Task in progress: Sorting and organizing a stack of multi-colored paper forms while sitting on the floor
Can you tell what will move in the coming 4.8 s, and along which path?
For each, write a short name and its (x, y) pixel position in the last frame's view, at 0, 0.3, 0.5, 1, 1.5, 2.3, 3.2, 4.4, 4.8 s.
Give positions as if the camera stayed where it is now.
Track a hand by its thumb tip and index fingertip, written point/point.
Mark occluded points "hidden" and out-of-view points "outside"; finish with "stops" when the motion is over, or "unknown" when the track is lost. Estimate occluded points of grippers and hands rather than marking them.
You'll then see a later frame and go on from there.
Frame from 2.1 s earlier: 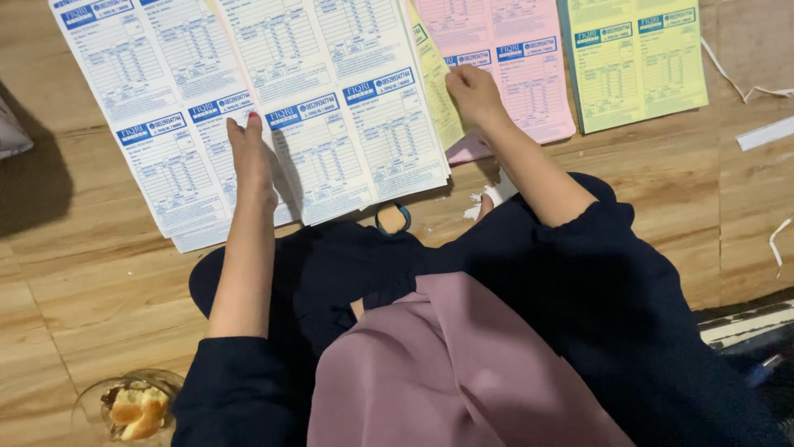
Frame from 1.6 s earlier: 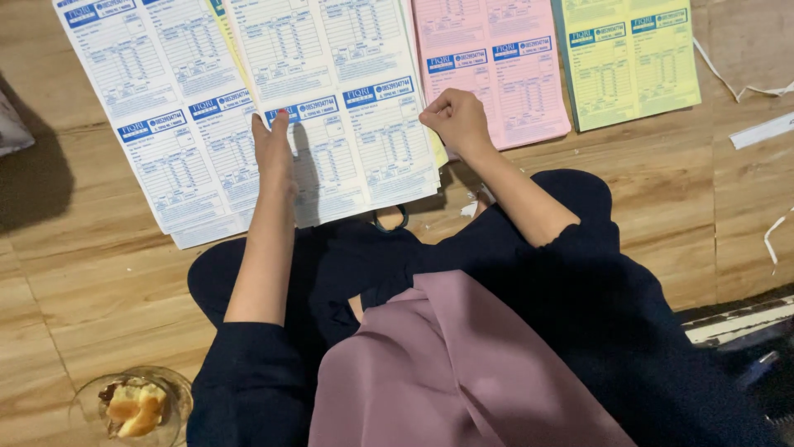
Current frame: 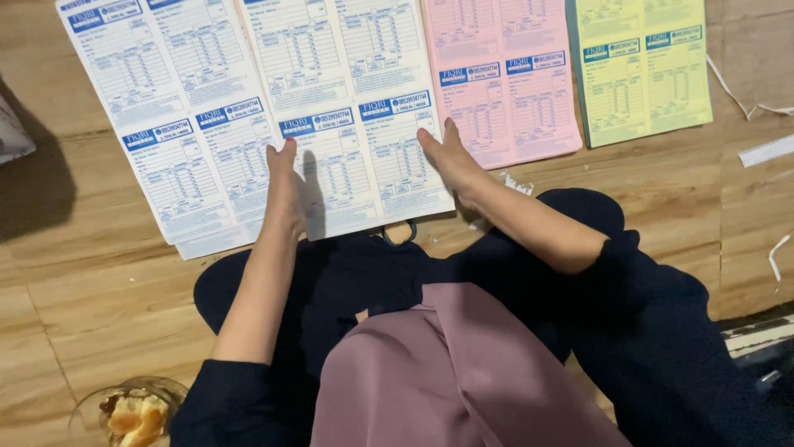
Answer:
stack of collated multi-colored forms: (350, 93) (347, 91) (350, 86) (344, 71) (351, 101) (366, 134) stops
yellow form sheet: (644, 62) (644, 62) (644, 62) (644, 62) (644, 62) (644, 62) (655, 72) (575, 60) (497, 88)
pink form sheet: (504, 75) (504, 75) (504, 75) (504, 75) (504, 75) (504, 75) (504, 75) (515, 82) (446, 80)
left hand: (292, 138)/(269, 150) (405, 223)/(375, 126) (401, 232)/(423, 145) (417, 205)/(365, 109) (325, 196)/(275, 188) (401, 263)/(395, 258) (247, 224)/(246, 228) (277, 233)/(251, 219) (266, 246)/(234, 196)

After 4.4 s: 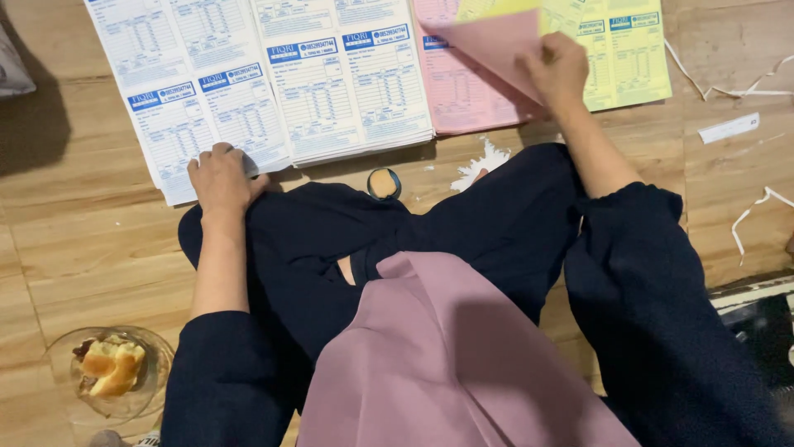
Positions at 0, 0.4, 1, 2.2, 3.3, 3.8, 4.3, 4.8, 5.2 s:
yellow form sheet: (546, 19) (475, 36) (348, 67) (396, 124) hidden hidden hidden hidden hidden
pink form sheet: (494, 47) (427, 14) hidden hidden hidden hidden hidden hidden hidden
white form sheet: (198, 84) (198, 84) (194, 100) (342, 50) (349, 58) (349, 58) (349, 58) hidden hidden
yellow form sheet: (630, 56) (630, 56) (630, 56) (609, 37) (509, 50) (516, 49) (446, 44) (361, 39) (423, 31)
pink form sheet: (465, 97) (465, 97) (465, 97) (465, 97) (465, 97) (458, 107) (520, 25) (440, 80) (436, 88)
white form sheet: hidden hidden hidden (205, 78) (195, 88) (193, 101) (102, 81) outside (337, 37)
left hand: (265, 177)/(240, 162) (254, 188)/(225, 134) (225, 161)/(230, 168) (370, 110)/(393, 84) (256, 172)/(254, 166) (246, 176)/(229, 185) (59, 127)/(57, 110) (199, 38)/outside (371, 99)/(401, 74)
right hand: (520, 52)/(535, 59) outside (340, 142)/(325, 136) (625, 84)/(630, 87) (461, 112)/(466, 111) (466, 110)/(483, 102) (541, 18)/(551, 12) (314, 115)/(303, 101) (468, 94)/(455, 84)

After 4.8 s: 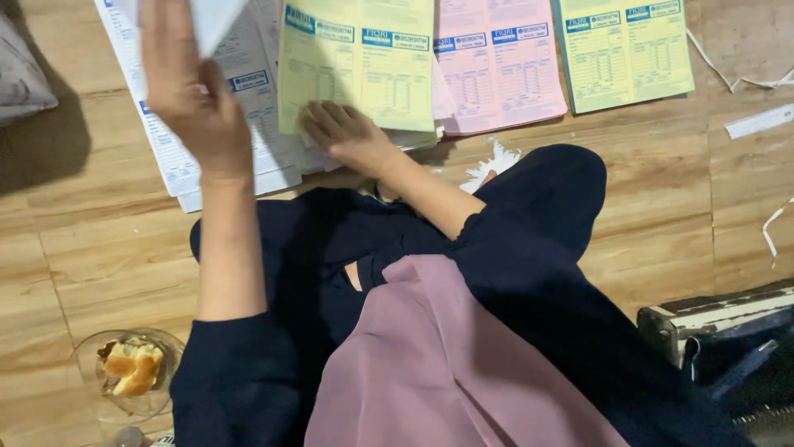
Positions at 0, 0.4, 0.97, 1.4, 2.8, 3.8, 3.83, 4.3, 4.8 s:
yellow form sheet: (357, 56) (421, 43) (421, 43) (421, 43) (421, 43) hidden hidden hidden hidden
white form sheet: (205, 22) (338, 50) (335, 63) (335, 63) (335, 63) hidden hidden hidden hidden
yellow form sheet: (624, 50) (624, 50) (630, 53) (627, 41) (520, 52) (343, 65) (343, 65) (409, 128) (409, 128)
pink form sheet: (496, 60) (496, 60) (496, 60) (496, 60) (474, 93) (432, 89) (432, 89) (443, 89) (443, 89)
white form sheet: (236, 93) (236, 93) (236, 93) (236, 93) (204, 118) (159, 70) (167, 57) (332, 47) (340, 65)
left hand: (196, 65)/outside (372, 111)/(401, 86) (272, 185)/(245, 117) (261, 198)/(242, 142) (261, 186)/(247, 187) (161, 102)/(157, 135) (176, 93)/(171, 120) (370, 110)/(399, 89) (290, 160)/(276, 116)
right hand: (316, 129)/(305, 116) (471, 102)/(459, 91) (582, 129)/(604, 97) (621, 74)/(633, 82) (489, 91)/(499, 84) (300, 165)/(293, 131) (311, 153)/(303, 120) (570, 118)/(620, 64) (623, 109)/(626, 107)

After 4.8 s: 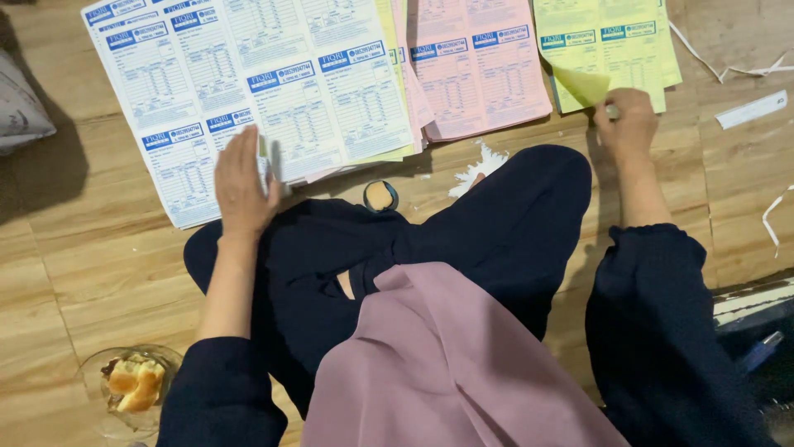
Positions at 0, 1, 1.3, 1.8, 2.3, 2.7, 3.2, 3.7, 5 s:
yellow form sheet: (602, 50) (486, 56) (488, 59) (490, 55) (542, 5) (384, 27) (390, 60) stops
pink form sheet: (478, 62) (478, 62) (444, 116) (456, 105) (483, 35) (455, 56) (416, 85) (416, 85) hidden
white form sheet: (192, 112) (193, 131) (192, 132) (198, 134) (196, 132) (90, 109) (294, 60) (315, 74) (315, 74)
yellow form sheet: hidden (606, 49) (606, 49) (606, 49) (606, 49) (606, 49) (606, 49) (612, 47) (501, 62)
left hand: (270, 172)/(252, 131) (250, 203)/(246, 195) (242, 197)/(223, 210) (236, 194)/(226, 210) (206, 185)/(208, 200) (92, 173)/(50, 152) (339, 101)/(355, 79) (341, 170)/(323, 120) (246, 196)/(235, 206)
right hand: (602, 103)/(605, 101) (446, 125)/(451, 118) (436, 133)/(467, 124) (444, 112)/(465, 111) (520, 31)/(551, 0) (323, 45)/(314, 41) (372, 143)/(354, 120) (564, 130)/(591, 82) (437, 116)/(458, 116)

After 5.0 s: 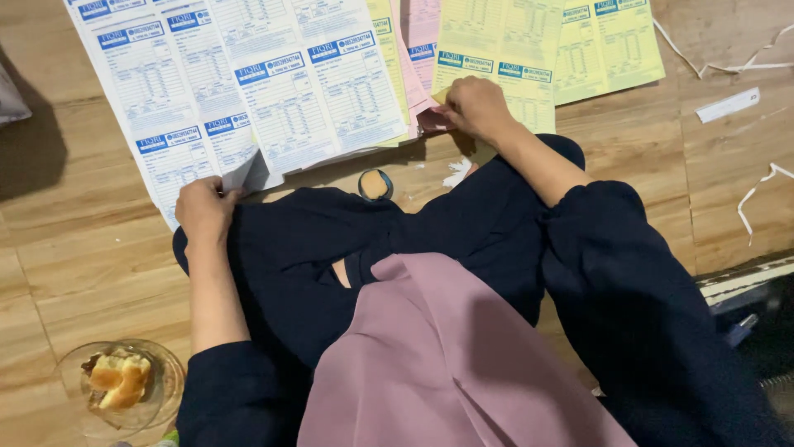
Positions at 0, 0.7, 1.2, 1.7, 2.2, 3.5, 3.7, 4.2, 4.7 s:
yellow form sheet: (499, 60) (514, 44) (548, 7) (337, 54) (392, 124) (392, 124) hidden hidden hidden
pink form sheet: (424, 56) (459, 79) (504, 16) (412, 51) (418, 58) hidden hidden hidden hidden
white form sheet: (189, 118) (189, 119) (170, 108) (149, 39) (328, 48) stops
yellow form sheet: (605, 43) (605, 43) (605, 43) (605, 43) (605, 43) (604, 14) (589, 1) (508, 43) (516, 45)
pink form sheet: hidden hidden (478, 48) (478, 48) (478, 48) (478, 48) (478, 48) (478, 48) (448, 96)
white form sheet: hidden hidden hidden (195, 100) (195, 100) (184, 92) (188, 99) (180, 107) (181, 109)
left hand: (240, 191)/(229, 201) (229, 178)/(211, 195) (152, 168)/(157, 182) (145, 85)/(121, 55) (371, 101)/(391, 94) (236, 176)/(235, 183) (247, 174)/(237, 179) (251, 186)/(239, 185) (247, 184)/(239, 185)
right hand: (434, 113)/(454, 113) (476, 84)/(482, 90) outside (290, 116)/(283, 116) (475, 87)/(460, 66) (636, 54)/(644, 42) (543, 8)/(543, 14) (442, 119)/(444, 108) (454, 101)/(462, 99)

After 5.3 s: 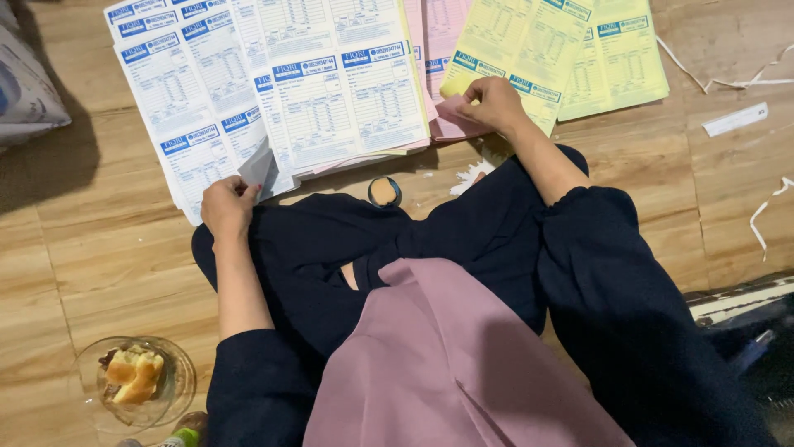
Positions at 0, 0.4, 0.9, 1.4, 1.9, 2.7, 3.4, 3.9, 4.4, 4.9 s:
stack of collated multi-colored forms: (345, 72) (345, 72) (345, 72) (345, 72) (337, 52) (328, 39) (327, 51) (334, 53) (329, 56) (330, 63)
yellow form sheet: (519, 62) (548, 9) (356, 64) (392, 60) (412, 61) (405, 46) hidden hidden hidden hidden
pink form sheet: (457, 114) (498, 41) (394, 12) hidden hidden hidden hidden hidden hidden hidden
white form sheet: (205, 118) (203, 118) (188, 104) (281, 52) (327, 32) outside (314, 19) (321, 19) (318, 22) (317, 30)
left hand: (258, 185)/(250, 196) (254, 181)/(243, 195) (185, 165)/(194, 177) (360, 96)/(371, 70) (337, 67)/(302, 33) (254, 51)/(242, 73) (241, 2)/(212, 16) outside outside outside
right hand: (458, 107)/(467, 106) (540, 33)/(566, 4) (299, 122)/(289, 116) (409, 93)/(397, 78) (413, 7)/(432, 3) (391, 9)/(421, 8) outside outside outside outside

